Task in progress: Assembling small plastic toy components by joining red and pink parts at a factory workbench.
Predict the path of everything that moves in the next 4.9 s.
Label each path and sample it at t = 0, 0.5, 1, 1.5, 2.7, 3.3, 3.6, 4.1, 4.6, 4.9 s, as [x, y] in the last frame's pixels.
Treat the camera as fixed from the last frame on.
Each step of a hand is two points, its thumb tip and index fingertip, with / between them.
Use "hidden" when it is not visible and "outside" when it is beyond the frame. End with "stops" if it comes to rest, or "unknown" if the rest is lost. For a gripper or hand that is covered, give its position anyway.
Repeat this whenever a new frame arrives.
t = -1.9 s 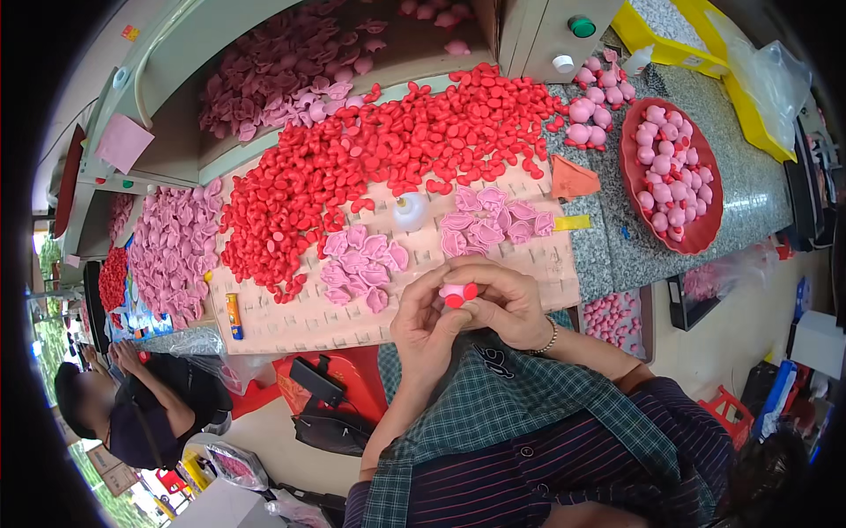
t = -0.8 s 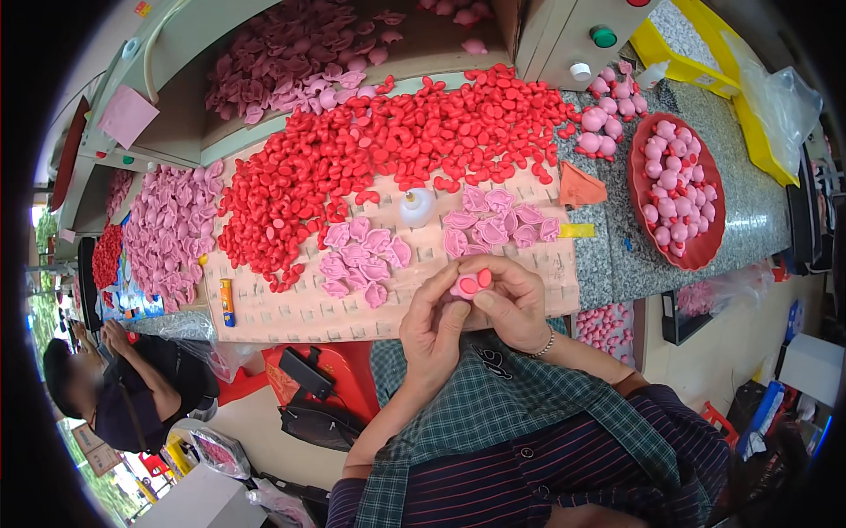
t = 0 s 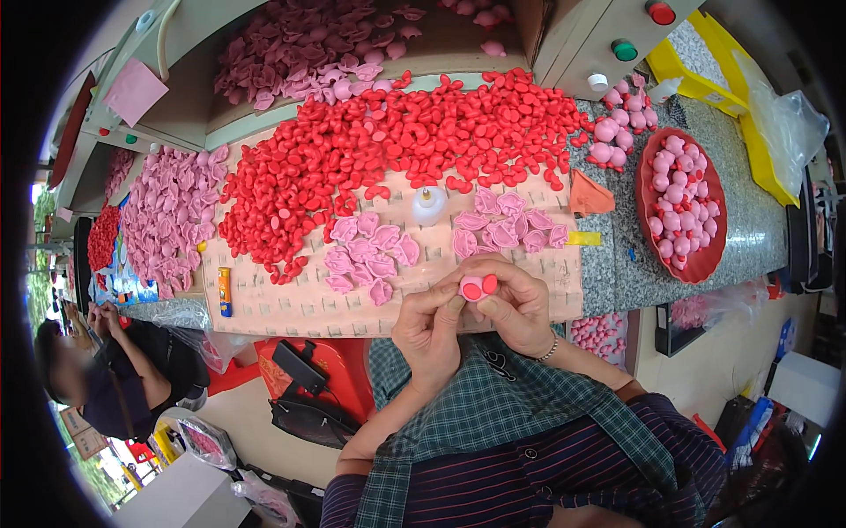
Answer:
pink round toy with red feet: [476, 286] [469, 296] [476, 295] [474, 300] [458, 296] [451, 295] [458, 302] [481, 285] [472, 291] [480, 293]
left hand: [456, 301]/[447, 294] [477, 315]/[441, 277] [478, 320]/[458, 293] [476, 322]/[458, 297] [456, 315]/[442, 282] [423, 289]/[439, 279] [429, 279]/[456, 284] [479, 303]/[460, 276] [471, 304]/[460, 277] [476, 305]/[467, 281]
right hand: [480, 300]/[471, 266] [474, 307]/[467, 277] [478, 311]/[471, 281] [476, 318]/[467, 285] [470, 313]/[475, 276] [463, 318]/[464, 281] [464, 318]/[459, 284] [499, 285]/[489, 260] [500, 297]/[492, 286] [505, 296]/[497, 287]

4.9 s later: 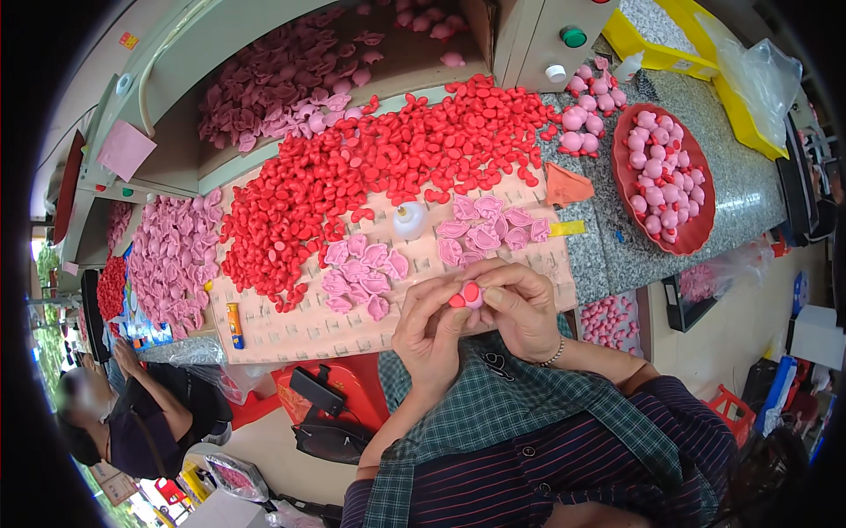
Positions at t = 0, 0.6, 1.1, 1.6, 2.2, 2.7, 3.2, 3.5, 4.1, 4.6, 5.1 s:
pink round toy with red feet: [468, 296] [477, 303] [462, 302] [465, 309] [465, 314] [465, 315] [470, 303] [466, 303] [449, 303] stops
left hand: [467, 307]/[455, 285] [479, 311]/[467, 294] [476, 314]/[451, 289] [482, 329]/[439, 285] [484, 344]/[453, 284] [485, 347]/[456, 286] [458, 316]/[446, 308] [454, 311]/[445, 309] [438, 311]/[431, 308] [445, 315]/[427, 289] [433, 301]/[436, 280]
right hand: [492, 295]/[482, 288] [499, 292]/[487, 286] [485, 300]/[473, 274] [476, 324]/[458, 296] [469, 326]/[456, 302] [470, 330]/[458, 304] [483, 311]/[464, 290] [476, 316]/[458, 290] [468, 303]/[452, 288] [468, 309]/[458, 287] [461, 308]/[453, 292]

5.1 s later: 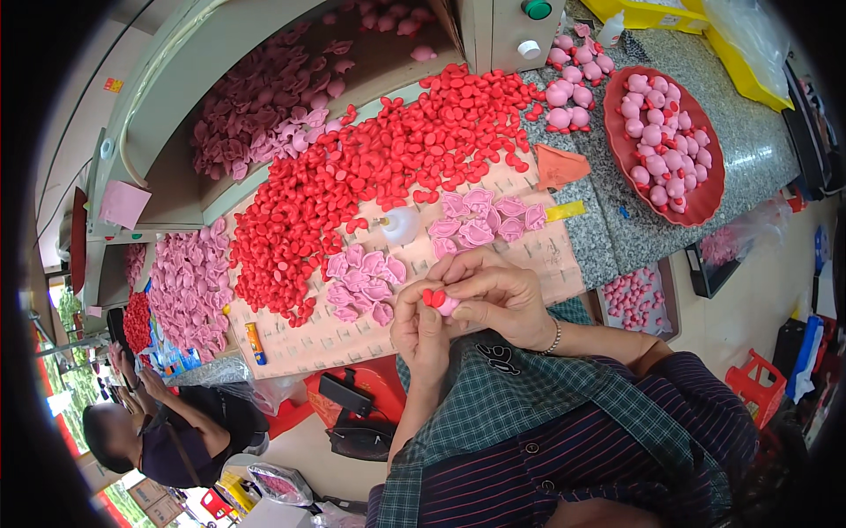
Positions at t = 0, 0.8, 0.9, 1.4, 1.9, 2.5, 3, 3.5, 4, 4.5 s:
pink round toy with red feet: [442, 302] [447, 293] [446, 297] [450, 298] [450, 293] [453, 293] [458, 284] [450, 287] stops
left hand: [431, 304]/[434, 281] [444, 309]/[415, 282] [452, 311]/[424, 283] [456, 308]/[434, 284] [454, 305]/[433, 277] [458, 305]/[437, 279] [453, 298]/[440, 271] [449, 299]/[428, 274] [458, 301]/[431, 280] [456, 300]/[424, 284]
right hand: [460, 308]/[448, 293] [456, 305]/[439, 273] [457, 308]/[440, 277] [464, 306]/[450, 284] [461, 302]/[452, 278] [467, 303]/[456, 279] [467, 301]/[459, 270] [475, 289]/[452, 268] [474, 293]/[456, 278] [469, 291]/[459, 278]

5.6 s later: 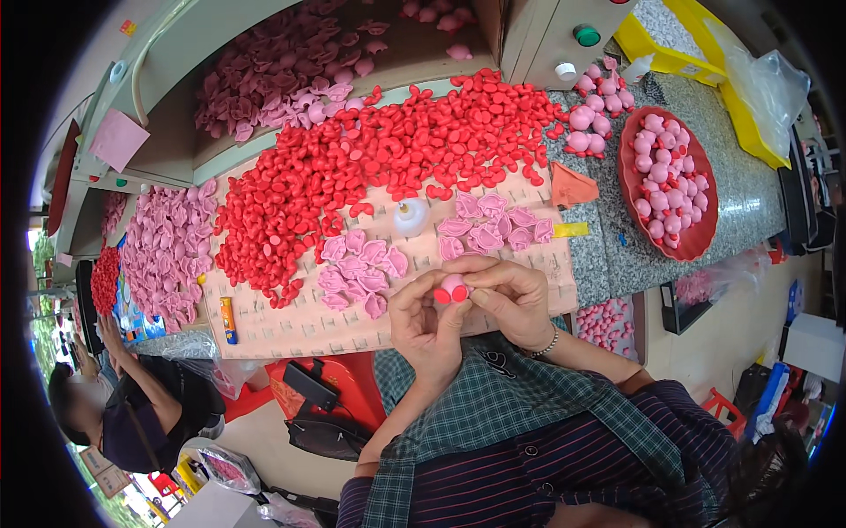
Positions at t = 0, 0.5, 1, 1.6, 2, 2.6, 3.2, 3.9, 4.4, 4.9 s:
pink round toy with red feet: [452, 289] [459, 286] [462, 290] [469, 279] [481, 272] [622, 158] [635, 172] stops
pink plastic half shell: [543, 232] [543, 232] [543, 232] [543, 232] [543, 232] [543, 232] [549, 236] [556, 240] [493, 289] [483, 289]
red plastic feet piece: [361, 209] [361, 209] [361, 209] [361, 209] [361, 209] [361, 209] [361, 209] [361, 209] [365, 207] [421, 286]
left hand: [462, 300]/[432, 280] [462, 302]/[420, 282] [467, 301]/[441, 285] [471, 294]/[450, 282] [471, 302]/[449, 281] [444, 302]/[442, 290] [455, 300]/[452, 292] [464, 288]/[460, 280] [355, 216]/[354, 202] [423, 296]/[414, 294]
right hand: [478, 292]/[471, 283] [477, 301]/[468, 270] [477, 311]/[465, 271] [485, 277]/[461, 260] [506, 258]/[474, 253] [636, 171]/[647, 156] [552, 241]/[557, 228] [554, 247]/[551, 232] [501, 289]/[488, 275] [490, 292]/[477, 276]

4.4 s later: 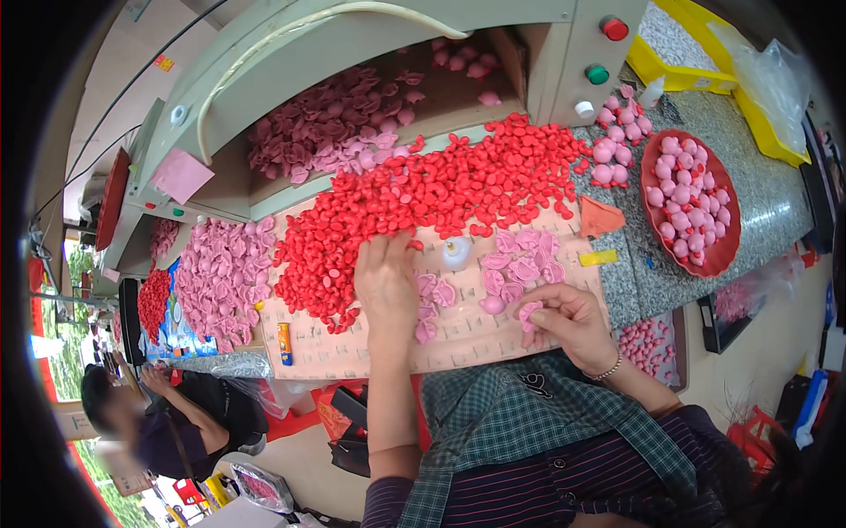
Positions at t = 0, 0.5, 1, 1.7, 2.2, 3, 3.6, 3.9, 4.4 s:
pink plastic half shell: [530, 314] [521, 315] [516, 320] [507, 329] [507, 333] [508, 337] [510, 335] [507, 342] [507, 334]
red plastic feet piece: [415, 244] [467, 314] [489, 329] [486, 331] [488, 337] [493, 338] [493, 332] [489, 337] [489, 326]
left hand: [407, 252]/[405, 240] [468, 323]/[460, 321] [491, 335]/[490, 318] [492, 344]/[481, 311] [492, 351]/[484, 317] [496, 348]/[488, 321] [500, 342]/[495, 314] [497, 348]/[496, 325] [494, 339]/[496, 321]
right hand: [537, 314]/[526, 302] [528, 317]/[516, 304] [523, 322]/[512, 309] [509, 331]/[499, 312] [510, 337]/[501, 325] [517, 342]/[506, 329] [512, 347]/[503, 325] [509, 357]/[501, 335] [510, 344]/[498, 320]

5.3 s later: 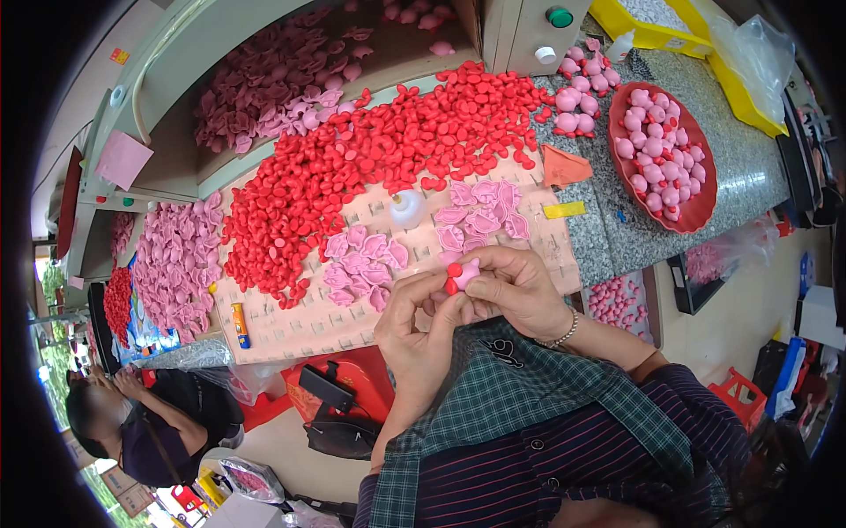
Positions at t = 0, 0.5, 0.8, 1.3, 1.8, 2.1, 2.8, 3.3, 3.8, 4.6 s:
pink plastic half shell: [468, 273] [464, 266] [468, 272] [457, 293] [454, 288] [462, 280] [458, 305] [460, 300] [507, 242] [494, 234]
red plastic feet piece: [452, 277] [450, 272] [452, 279] [440, 296] [442, 298] [455, 295] [438, 307] [442, 302] [501, 258] [493, 250]
white glue squeeze bottle: [407, 210] [407, 210] [407, 210] [407, 210] [407, 210] [407, 210] [407, 210] [407, 210] [407, 210] [404, 255]
left hand: [460, 298]/[441, 280] [463, 295]/[442, 268] [460, 300]/[445, 277] [459, 312]/[431, 283] [455, 311]/[432, 293] [469, 306]/[446, 292] [452, 314]/[453, 277] [453, 307]/[465, 278] [461, 301]/[456, 277] [405, 256]/[361, 229]
right hand: [472, 287]/[456, 271] [468, 275]/[455, 264] [468, 284]/[458, 274] [457, 301]/[451, 282] [456, 307]/[449, 272] [475, 300]/[448, 262] [466, 330]/[447, 290] [478, 320]/[450, 288] [534, 247]/[507, 223] [519, 240]/[488, 211]

